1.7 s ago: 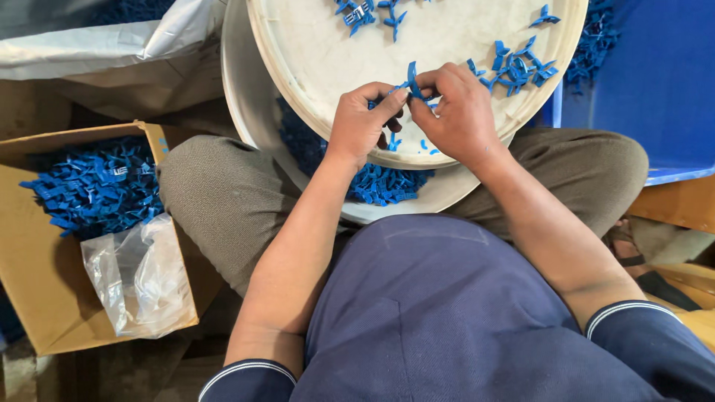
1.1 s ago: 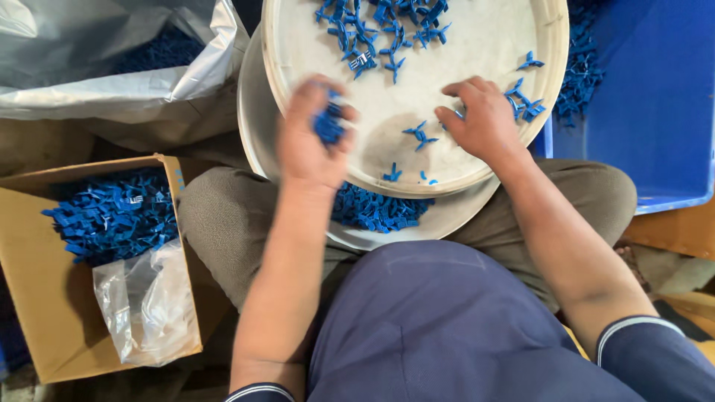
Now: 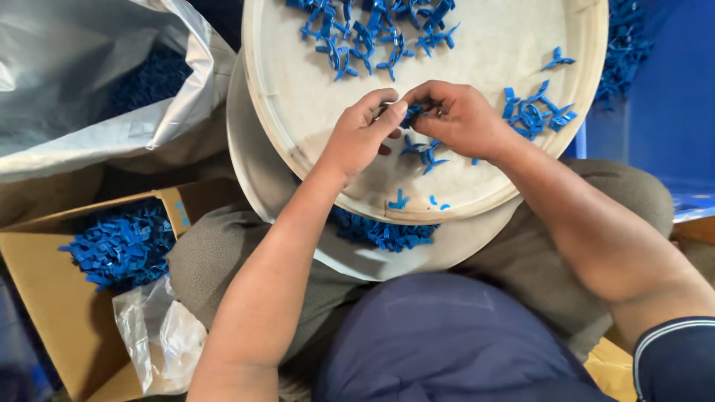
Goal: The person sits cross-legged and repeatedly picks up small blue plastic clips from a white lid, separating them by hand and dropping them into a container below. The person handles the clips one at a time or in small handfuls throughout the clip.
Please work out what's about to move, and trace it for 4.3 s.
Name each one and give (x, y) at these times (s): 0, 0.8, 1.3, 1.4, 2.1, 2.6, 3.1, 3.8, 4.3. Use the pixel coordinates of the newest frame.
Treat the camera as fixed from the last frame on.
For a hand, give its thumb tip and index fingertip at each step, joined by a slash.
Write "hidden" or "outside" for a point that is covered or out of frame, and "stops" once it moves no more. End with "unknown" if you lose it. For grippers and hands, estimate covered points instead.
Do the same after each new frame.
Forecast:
handful of blue plastic clips: hidden (360, 116) (353, 110) (351, 108) (340, 99) (352, 87) (295, 67) (377, 102) (367, 91)
small blue plastic clip: hidden (442, 35) (431, 78) (420, 83) hidden hidden hidden hidden hidden
left hand: (400, 107)/(396, 95) (366, 80)/(367, 83) (384, 92)/(377, 87) (401, 93)/(396, 94) (341, 71)/(344, 78) (348, 39)/(366, 56) (321, 44)/(315, 45) (410, 90)/(401, 80) (384, 80)/(387, 74)
right hand: (411, 122)/(401, 100) (431, 67)/(429, 34) (426, 88)/(431, 78) (418, 99)/(423, 87) (424, 97)/(433, 81) (410, 67)/(405, 45) (417, 113)/(426, 101) (401, 83)/(402, 82) (394, 103)/(391, 104)

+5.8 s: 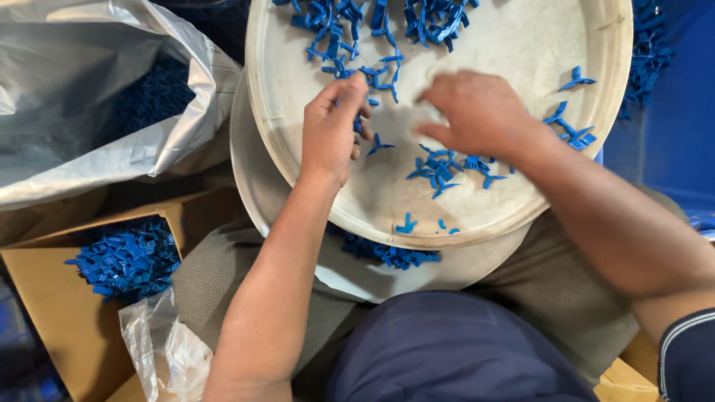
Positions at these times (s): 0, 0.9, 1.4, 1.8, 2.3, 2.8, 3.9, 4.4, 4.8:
handful of blue plastic clips: (357, 118) (370, 113) (345, 114) (321, 116) (281, 83) hidden (226, 78) (209, 85) hidden
small blue plastic clip: hidden (425, 155) (421, 98) hidden hidden hidden hidden hidden hidden
small blue plastic clip: hidden hidden hidden hidden hidden hidden hidden (336, 96) (321, 114)
left hand: (358, 88)/(367, 94) (393, 116)/(386, 130) (395, 124)/(388, 140) (321, 83)/(317, 66) (303, 64)/(304, 74) (295, 54)/(297, 77) (185, 46)/(207, 58) (170, 48)/(190, 57) (184, 42)/(203, 59)
right hand: (416, 134)/(415, 105) (418, 167)/(403, 157) (410, 130)/(414, 108) (385, 106)/(365, 80) (399, 146)/(397, 136) (382, 159)/(383, 143) (365, 161)/(368, 149) (341, 97)/(355, 85) (353, 89)/(360, 95)

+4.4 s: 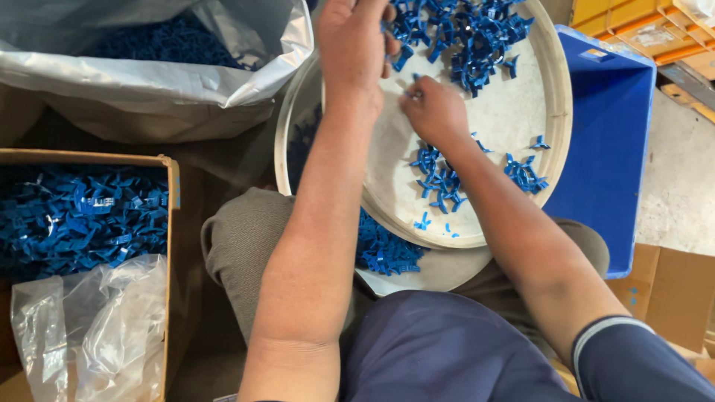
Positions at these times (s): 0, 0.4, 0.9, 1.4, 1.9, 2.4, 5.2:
handful of blue plastic clips: (387, 29) hidden hidden hidden (437, 84) hidden hidden
small blue plastic clip: (417, 92) (403, 101) (413, 120) (413, 120) (413, 120) (413, 120) hidden
small blue plastic clip: hidden hidden hidden (434, 53) (467, 57) (447, 57) hidden
left hand: outside outside/(379, 6) outside/(387, 7) outside/(391, 10) (462, 43)/(448, 75) (456, 45)/(442, 64) (483, 172)/(487, 140)
right hand: (403, 96)/(414, 92) (423, 93)/(424, 100) (418, 75)/(431, 80) (413, 62)/(418, 54) (481, 48)/(468, 55) (450, 68)/(444, 89) unknown

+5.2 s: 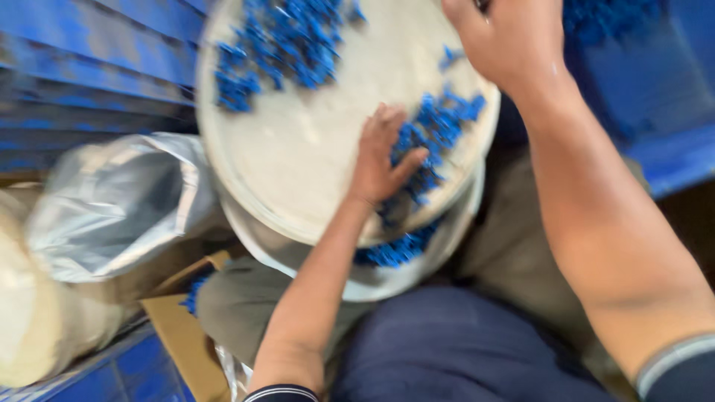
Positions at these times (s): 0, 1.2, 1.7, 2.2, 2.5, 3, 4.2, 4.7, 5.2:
handful of blue plastic clips: hidden hidden (304, 166) (285, 130) (322, 143) hidden (260, 140) (306, 139) (284, 123)
small blue plastic clip: hidden hidden hidden hidden hidden hidden (350, 95) (316, 130) (315, 138)
left hand: (418, 147)/(401, 111) (295, 152)/(301, 151) (310, 176)/(305, 162) (299, 126)/(305, 130) (324, 143)/(324, 143) (280, 128)/(297, 140) (278, 131)/(276, 121) (317, 137)/(319, 143) (298, 123)/(297, 128)

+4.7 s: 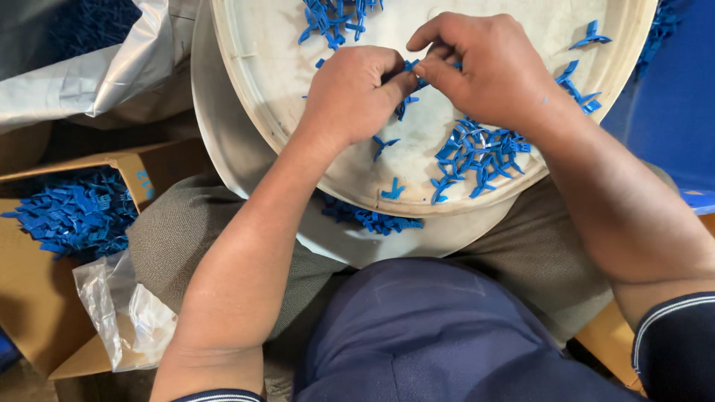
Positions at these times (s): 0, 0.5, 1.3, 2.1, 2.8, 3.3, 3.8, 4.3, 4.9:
handful of blue plastic clips: (393, 76) (386, 42) (299, 34) (366, 46) (328, 35) (293, 24) (286, 64) (281, 100) (381, 164)
small blue plastic clip: hidden hidden hidden (413, 95) (476, 26) hidden hidden hidden hidden
left hand: (414, 81)/(403, 87) (408, 52)/(399, 59) outside (402, 57)/(397, 56) (394, 49)/(397, 55) outside unknown
right hand: (425, 66)/(422, 49) (416, 79)/(420, 77) (378, 126)/(369, 91) (435, 105)/(433, 97) (489, 1)/(486, 5) (410, 108)/(406, 73) (464, 89)/(456, 52) (416, 141)/(438, 125) (417, 180)/(431, 155)

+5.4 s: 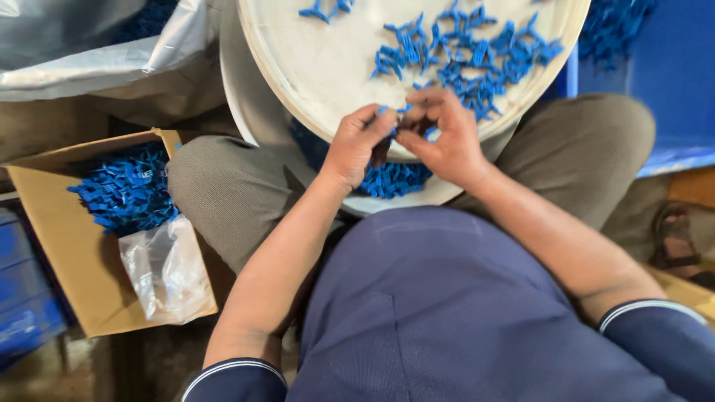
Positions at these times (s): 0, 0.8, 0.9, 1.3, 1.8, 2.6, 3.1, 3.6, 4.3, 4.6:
handful of blue plastic clips: hidden (278, 7) outside (302, 15) (329, 34) (301, 19) (281, 8) (287, 6) (303, 18) (312, 7)
small blue plastic clip: hidden outside outside (392, 44) hidden hidden hidden hidden hidden hidden
small blue plastic clip: hidden hidden hidden hidden hidden hidden hidden hidden (374, 12) (395, 1)
left hand: (388, 111)/(396, 125) outside outside (384, 74)/(374, 75) outside/(336, 3) (376, 33)/(362, 53) outside outside outside outside
right hand: (403, 137)/(418, 105) outside outside (390, 47)/(396, 36) outside (385, 62)/(398, 59) (329, 40)/(326, 13) outside (379, 14)/(373, 3) (400, 7)/outside

